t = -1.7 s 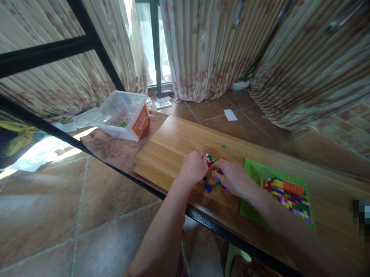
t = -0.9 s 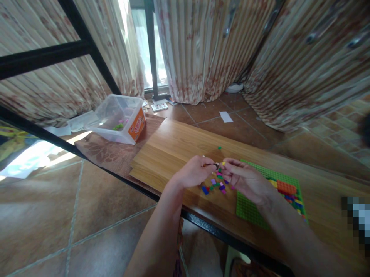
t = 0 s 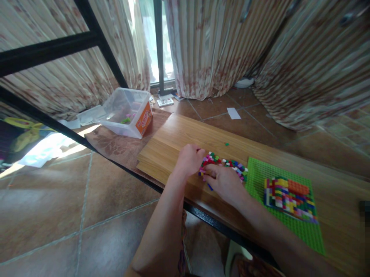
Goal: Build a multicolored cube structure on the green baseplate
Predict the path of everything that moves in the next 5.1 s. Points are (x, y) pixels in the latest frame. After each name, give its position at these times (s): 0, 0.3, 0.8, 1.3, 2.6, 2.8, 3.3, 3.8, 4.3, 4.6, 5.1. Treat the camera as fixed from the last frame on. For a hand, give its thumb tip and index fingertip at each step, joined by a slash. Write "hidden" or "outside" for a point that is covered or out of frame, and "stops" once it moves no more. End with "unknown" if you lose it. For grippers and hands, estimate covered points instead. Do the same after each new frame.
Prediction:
handful of yellow bricks: hidden hidden hidden hidden (222, 163) (206, 155) (198, 152) (199, 152) (195, 151) (194, 151) (191, 150)
pile of multicolored bricks: (223, 166) (223, 166) (223, 166) (223, 166) (223, 166) (223, 166) (230, 167) (219, 169) (214, 159) (218, 167) (215, 169)
left hand: (201, 151)/(202, 161) (202, 152)/(203, 161) (204, 152)/(206, 161) (219, 162)/(217, 171) (219, 152)/(225, 151) (204, 145)/(209, 143) (197, 140)/(202, 140) (198, 140)/(204, 140) (195, 139)/(200, 139) (193, 139)/(198, 139) (191, 139)/(195, 138)
right hand: (205, 176)/(201, 174) (204, 174)/(201, 170) (212, 168)/(207, 166) (221, 161)/(219, 165) (267, 159)/(250, 155) (260, 165)/(249, 159) (224, 180)/(221, 169) (229, 162)/(237, 156) (219, 156)/(222, 149) (226, 139)/(220, 138) (210, 143)/(202, 144)

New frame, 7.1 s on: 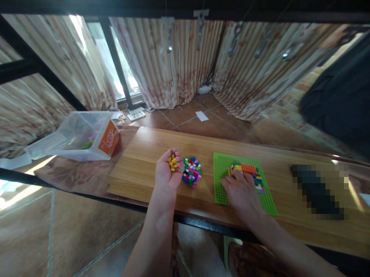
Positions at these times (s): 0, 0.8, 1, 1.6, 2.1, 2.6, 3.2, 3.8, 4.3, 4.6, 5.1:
handful of yellow bricks: (173, 162) (220, 172) (221, 170) (222, 169) (224, 171) (230, 167) (236, 170) (234, 170) (228, 169) stops
small yellow brick: hidden (266, 165) (258, 165) (258, 166) (257, 165) hidden hidden hidden hidden hidden hidden
small yellow brick: hidden hidden hidden hidden hidden hidden hidden hidden (273, 164) (260, 166) (258, 166)
left hand: (173, 151)/(175, 150) (220, 161)/(225, 161) (222, 160)/(227, 159) (223, 159)/(228, 159) (223, 160)/(229, 160) (223, 156)/(232, 153) (233, 158)/(243, 155) (230, 158)/(240, 155) (222, 158)/(230, 156) stops
right hand: (225, 185)/(222, 188) (267, 168)/(262, 166) (261, 166)/(256, 165) (258, 167)/(255, 165) (258, 166)/(254, 165) (264, 166)/(260, 162) (245, 173)/(239, 169) (243, 172)/(239, 171) (275, 165)/(272, 163) (265, 167)/(258, 165) (261, 167)/(255, 165)

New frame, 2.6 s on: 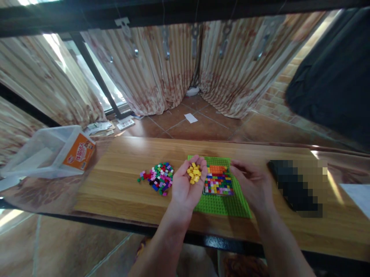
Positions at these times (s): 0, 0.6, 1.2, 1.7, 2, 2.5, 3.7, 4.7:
small yellow brick: hidden hidden hidden (240, 164) (230, 168) (228, 168) (227, 168) hidden
left hand: (189, 161)/(195, 158) (197, 162)/(204, 159) (195, 162)/(202, 159) (189, 163)/(193, 161) (189, 163)/(193, 162) (189, 163)/(193, 162) (192, 165)/(196, 164) (190, 160)/(204, 157)
right hand: (230, 168)/(229, 163) (206, 178)/(202, 173) (205, 177)/(202, 176) (241, 165)/(241, 163) (233, 168)/(229, 166) (230, 169)/(227, 167) (229, 169)/(225, 168) (222, 175)/(218, 171)

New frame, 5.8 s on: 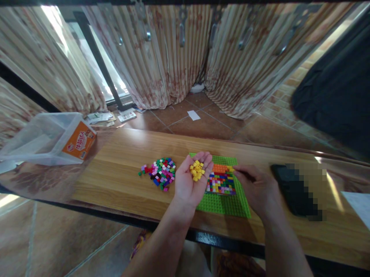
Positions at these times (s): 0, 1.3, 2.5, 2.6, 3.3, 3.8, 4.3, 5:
handful of yellow bricks: (197, 170) (196, 170) (209, 177) (209, 177) (198, 172) (197, 172) (197, 172) (200, 173)
left hand: (191, 156)/(201, 155) (190, 156)/(200, 155) (200, 159)/(218, 158) (201, 159)/(219, 158) (192, 156)/(203, 156) (192, 156)/(203, 157) (192, 156)/(202, 157) (194, 156)/(207, 158)
right hand: (236, 171)/(233, 170) (232, 167)/(232, 161) (218, 171)/(213, 165) (218, 171)/(213, 167) (234, 173)/(232, 170) (229, 173)/(228, 172) (232, 170)/(231, 172) (227, 167)/(230, 171)

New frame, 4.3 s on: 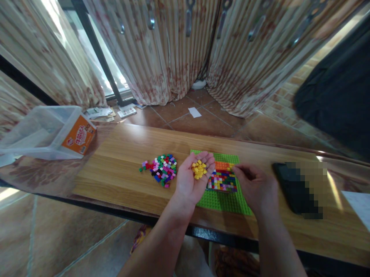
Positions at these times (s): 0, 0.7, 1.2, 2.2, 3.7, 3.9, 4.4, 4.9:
handful of yellow bricks: (199, 169) (202, 170) (207, 171) (195, 170) (198, 171) (201, 171) (205, 171) (207, 172)
small yellow brick: hidden hidden hidden (239, 169) (231, 168) (231, 168) hidden hidden
left hand: (194, 153)/(205, 154) (196, 153)/(209, 155) (198, 152)/(216, 154) (190, 153)/(199, 155) (192, 154)/(201, 156) (194, 153)/(207, 156) (195, 152)/(213, 154) (197, 152)/(216, 156)
right hand: (234, 168)/(233, 169) (229, 164)/(232, 168) (229, 167)/(225, 166) (240, 170)/(240, 171) (230, 168)/(231, 172) (230, 167)/(231, 172) (220, 176)/(219, 173) (214, 178)/(211, 175)

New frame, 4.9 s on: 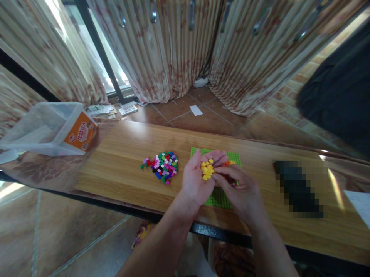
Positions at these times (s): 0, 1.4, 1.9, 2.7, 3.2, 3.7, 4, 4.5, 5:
handful of yellow bricks: (208, 169) (199, 166) (198, 165) (198, 165) (198, 165) (198, 165) (200, 166) (210, 170) (216, 176)
small yellow brick: (213, 175) (236, 167) (236, 168) (237, 168) (236, 168) (235, 167) (234, 167) hidden hidden
left hand: (199, 150)/(217, 153) (189, 148)/(203, 149) (189, 147)/(203, 150) (189, 148)/(202, 149) (189, 148)/(203, 149) (190, 148)/(203, 150) (191, 149)/(206, 150) (198, 150)/(219, 152) (206, 154)/(228, 157)
right hand: (215, 175)/(212, 173) (236, 168)/(235, 167) (236, 170)/(235, 167) (237, 168)/(237, 167) (236, 169)/(236, 167) (235, 167)/(236, 166) (234, 167)/(236, 167) (239, 166)/(238, 164) (226, 171)/(218, 164)

